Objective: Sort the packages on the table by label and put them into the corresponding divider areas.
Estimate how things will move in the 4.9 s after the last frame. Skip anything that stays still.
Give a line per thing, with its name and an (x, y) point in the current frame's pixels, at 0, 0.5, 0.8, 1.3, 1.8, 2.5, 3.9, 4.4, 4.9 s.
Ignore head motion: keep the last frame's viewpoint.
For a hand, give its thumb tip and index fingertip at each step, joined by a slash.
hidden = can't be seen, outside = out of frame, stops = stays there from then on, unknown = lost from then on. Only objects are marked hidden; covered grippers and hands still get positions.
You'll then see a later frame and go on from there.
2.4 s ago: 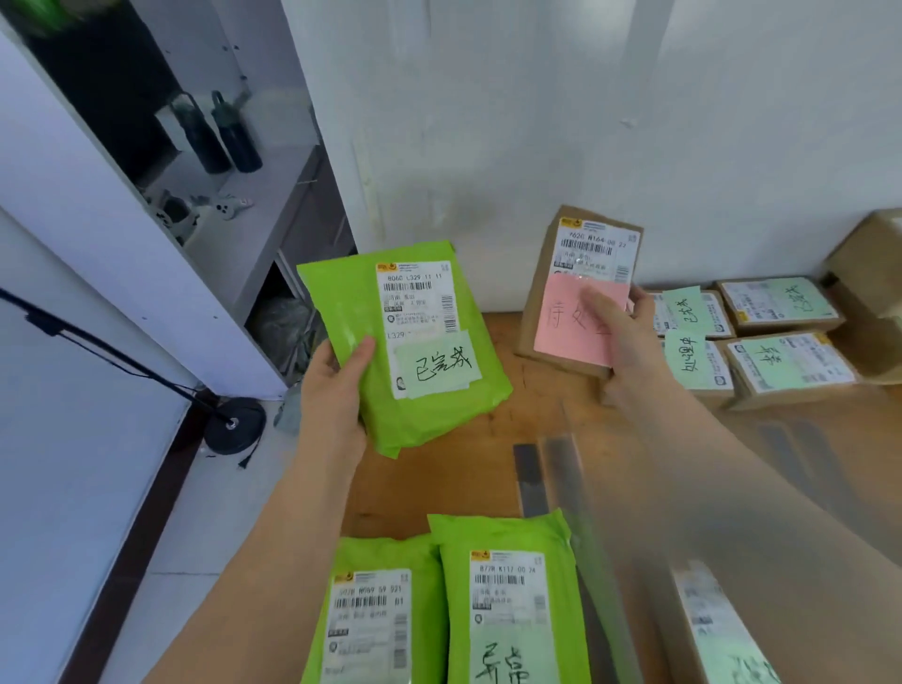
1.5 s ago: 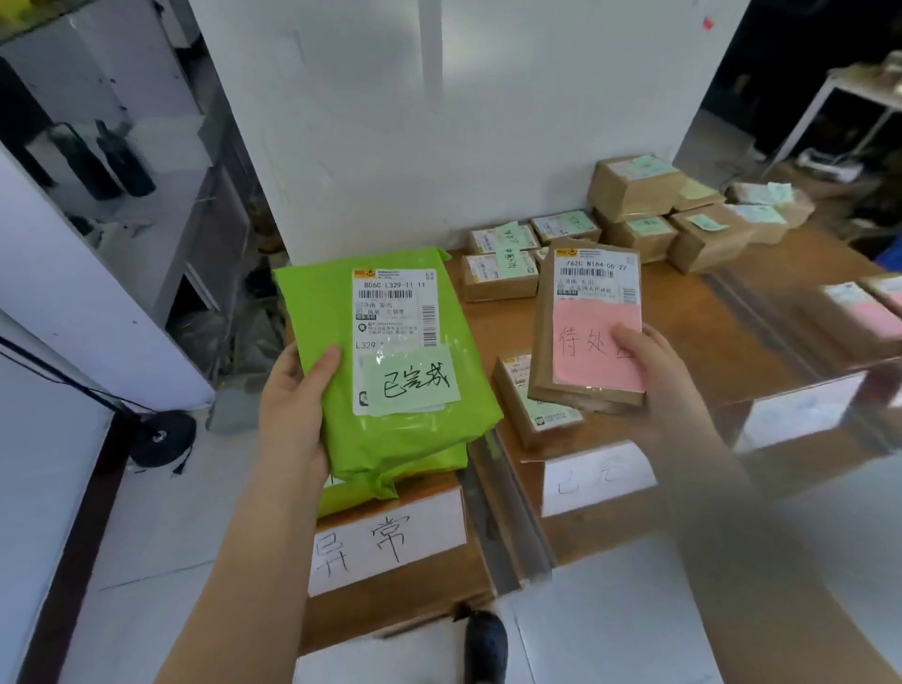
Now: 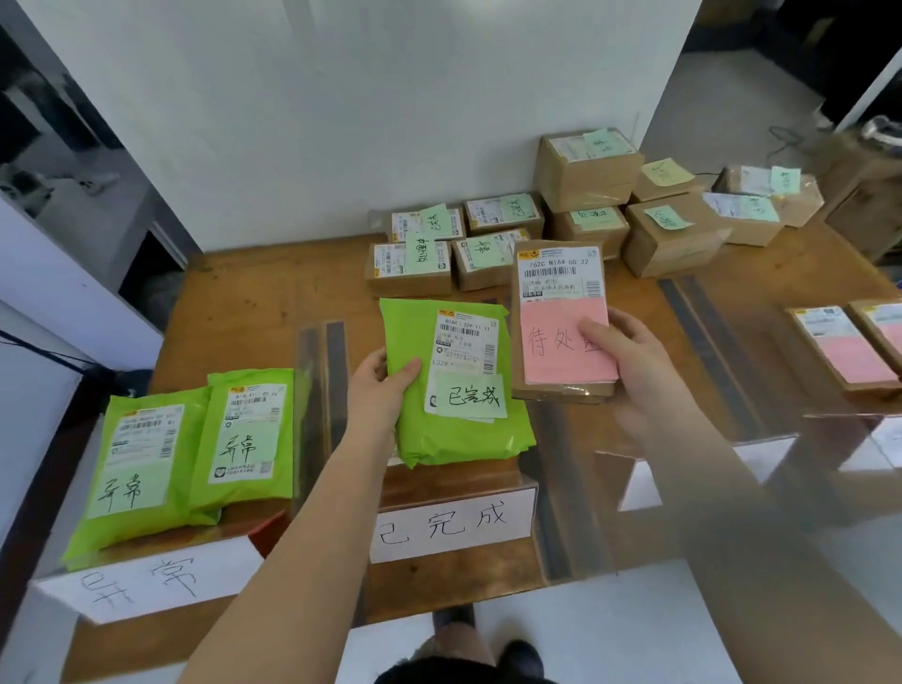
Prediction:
green mailer bag with 已完成 note: (454, 381) (467, 403) (466, 410) (464, 403) stops
cardboard box with pink 待处理 note: (562, 320) (535, 324) (524, 326) (564, 326) (867, 418) outside outside outside outside
left hand: (418, 362)/(406, 349) (444, 383)/(434, 369) (440, 395)/(419, 361) (505, 345)/(503, 327) (859, 450)/(812, 403) outside outside outside (873, 219)/(826, 217)
right hand: (574, 324)/(586, 307) (545, 324)/(551, 313) (530, 324)/(538, 316) (579, 328)/(583, 314) outside outside outside outside outside

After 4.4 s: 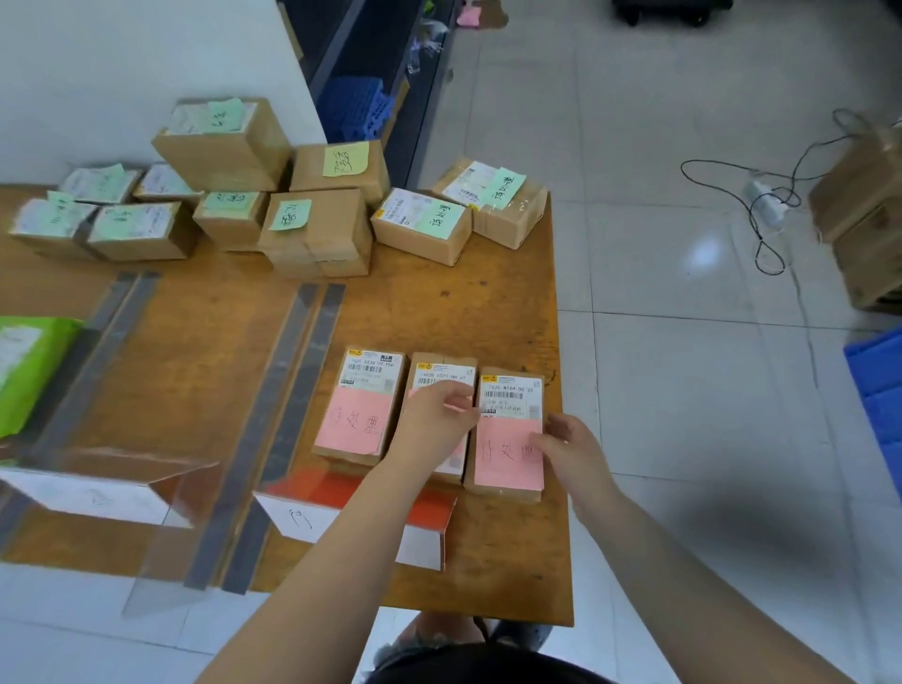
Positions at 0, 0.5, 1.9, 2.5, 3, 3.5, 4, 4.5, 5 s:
small box with green 待处理 note: (421, 224) (421, 224) (453, 222) (413, 280) (414, 299) (421, 294) stops
taped box with green 待处理 note: (490, 199) (490, 199) (529, 227) (513, 293) (504, 312) (518, 291) stops
left hand: (473, 405)/(473, 389) (427, 255)/(408, 243) (450, 246)/(423, 210) (415, 291)/(385, 264) (397, 307)/(383, 278) (232, 265)/(223, 217) (2, 332)/outside outside outside
right hand: (530, 433)/(543, 413) (504, 276)/(526, 253) (535, 230)/(552, 224) (522, 294)/(542, 287) (510, 309)/(527, 289) (353, 273)/(358, 222) (215, 273)/(220, 203) (43, 352)/(29, 261) outside

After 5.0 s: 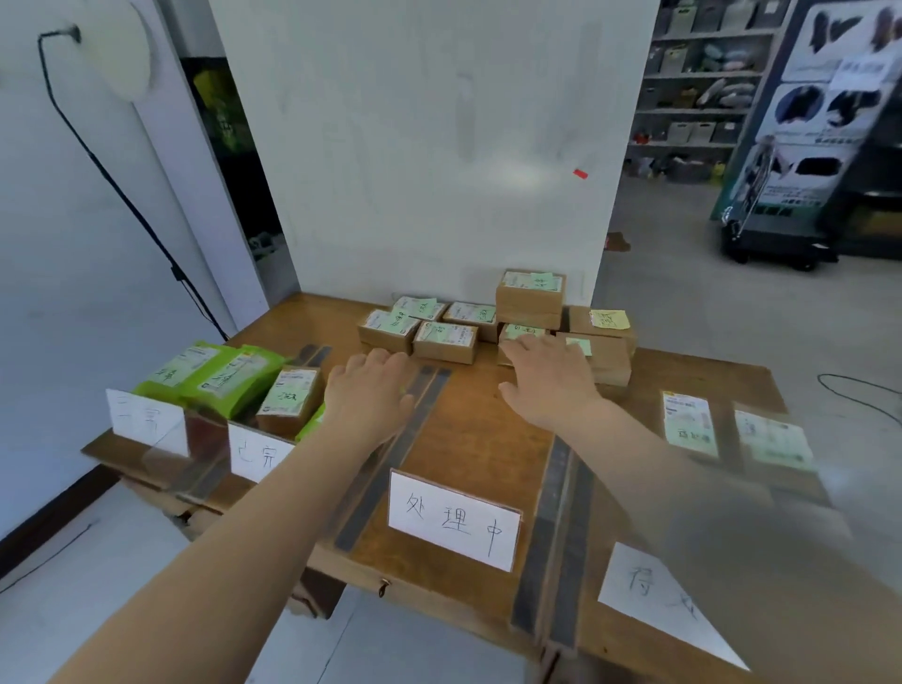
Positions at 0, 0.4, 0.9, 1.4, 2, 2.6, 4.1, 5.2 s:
large box with 异常 note: (530, 299) (530, 299) (530, 299) (532, 297) (471, 286) (355, 354) (43, 375) (242, 308)
left hand: (411, 386)/(404, 352) (430, 347)/(430, 317) (484, 306)/(481, 283) (513, 299)/(504, 286) (449, 277)/(436, 267) (309, 331)/(303, 310) outside (215, 301)/(229, 294)
right hand: (501, 374)/(502, 337) (502, 347)/(510, 317) (540, 311)/(554, 298) (545, 290)/(554, 289) (481, 293)/(510, 285) (371, 357)/(381, 348) (47, 376)/(59, 365) (235, 303)/(249, 305)

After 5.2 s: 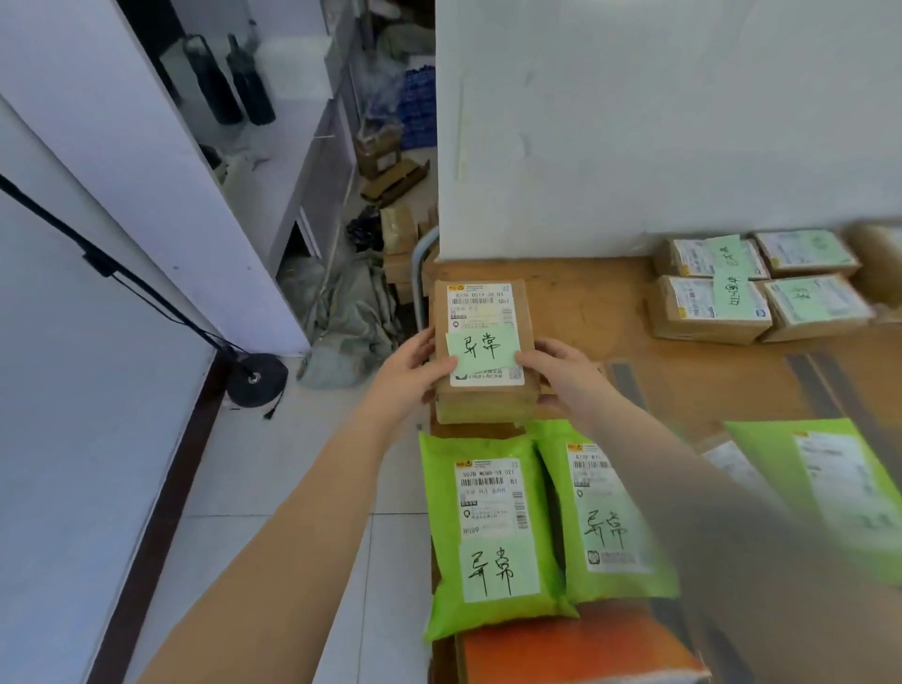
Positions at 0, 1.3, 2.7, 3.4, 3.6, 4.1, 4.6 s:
small box with 处理中 note: (712, 307) (712, 307) (720, 300) (722, 292) (742, 268) outside outside
small box with 异常 note: (815, 306) (815, 306) (804, 299) (823, 277) (887, 239) outside outside
left hand: (456, 359)/(441, 327) outside (707, 307)/(659, 294) (707, 292)/(650, 290) (722, 276)/(657, 268) outside outside
right hand: (513, 355)/(513, 345) outside (840, 294)/(832, 293) (861, 273)/(869, 277) outside outside outside

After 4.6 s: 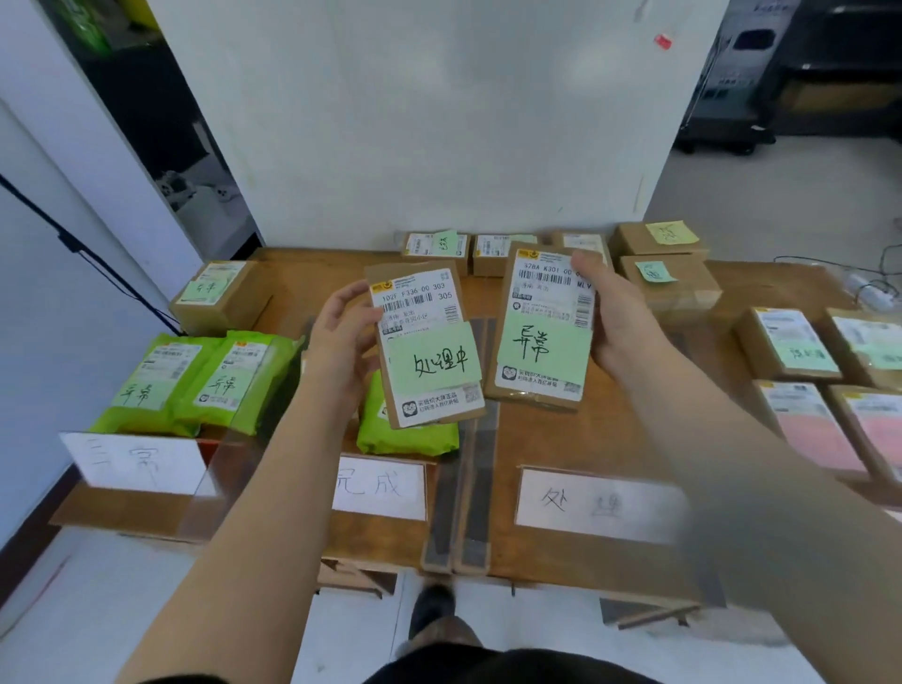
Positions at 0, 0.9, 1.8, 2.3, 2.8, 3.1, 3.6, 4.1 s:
small box with 处理中 note: (426, 346) (557, 360) (557, 417) stops
small box with 异常 note: (544, 326) (662, 338) (645, 356) (567, 344) (269, 425) (80, 476) (70, 373) (171, 284)
left hand: (381, 315)/(374, 290) (529, 327)/(523, 303) (545, 385)/(528, 370) (559, 360)/(537, 325) (250, 460)/(212, 424) (29, 517)/(10, 473) (12, 390)/(20, 366) (134, 291)/(146, 274)
right hand: (564, 261)/(555, 264) (677, 270)/(667, 287) (648, 298)/(637, 314) (572, 282)/(557, 300) (282, 392)/(287, 387) (93, 474)/(135, 436) (83, 368)/(114, 353) (179, 280)/(200, 278)

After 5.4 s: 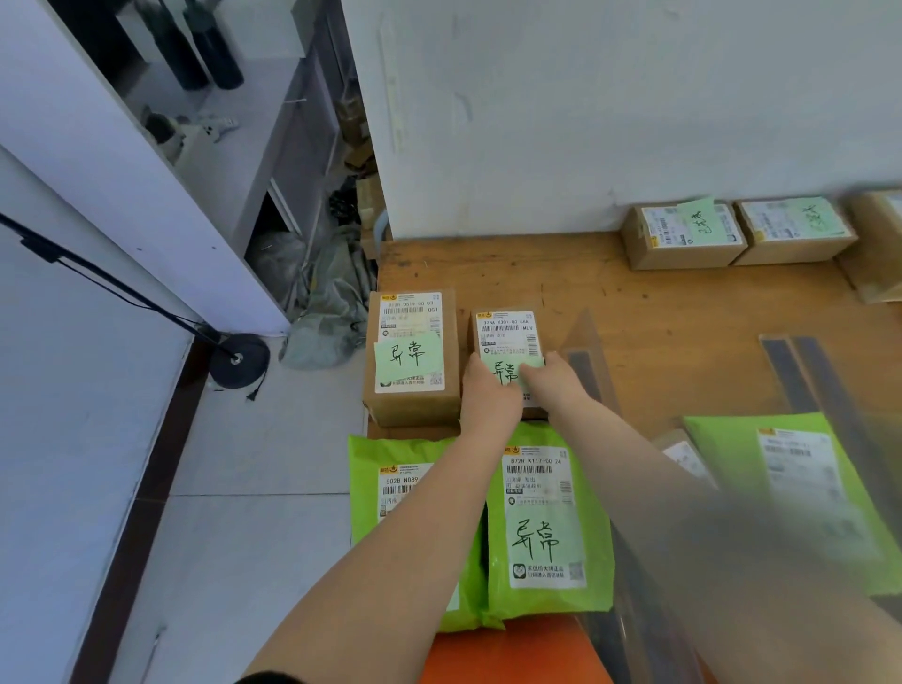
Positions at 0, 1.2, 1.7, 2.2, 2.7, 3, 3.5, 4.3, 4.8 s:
small box with 已完成 note: (685, 234) (685, 234) (685, 234) (685, 234) (685, 234) (683, 235) (677, 251) (743, 259) outside
small box with 已完成 note: (793, 228) (793, 228) (793, 228) (793, 228) (793, 228) (776, 232) (778, 277) (897, 166) outside
left hand: (515, 383)/(504, 360) outside outside (835, 287)/(809, 246) (695, 233)/(671, 211) (678, 239)/(635, 219) (665, 248)/(620, 231) (734, 239)/(682, 226) outside/(865, 425)
right hand: (524, 370)/(525, 365) outside outside outside (828, 229)/(834, 208) (789, 234)/(820, 198) (780, 286)/(806, 255) outside/(901, 190) outside

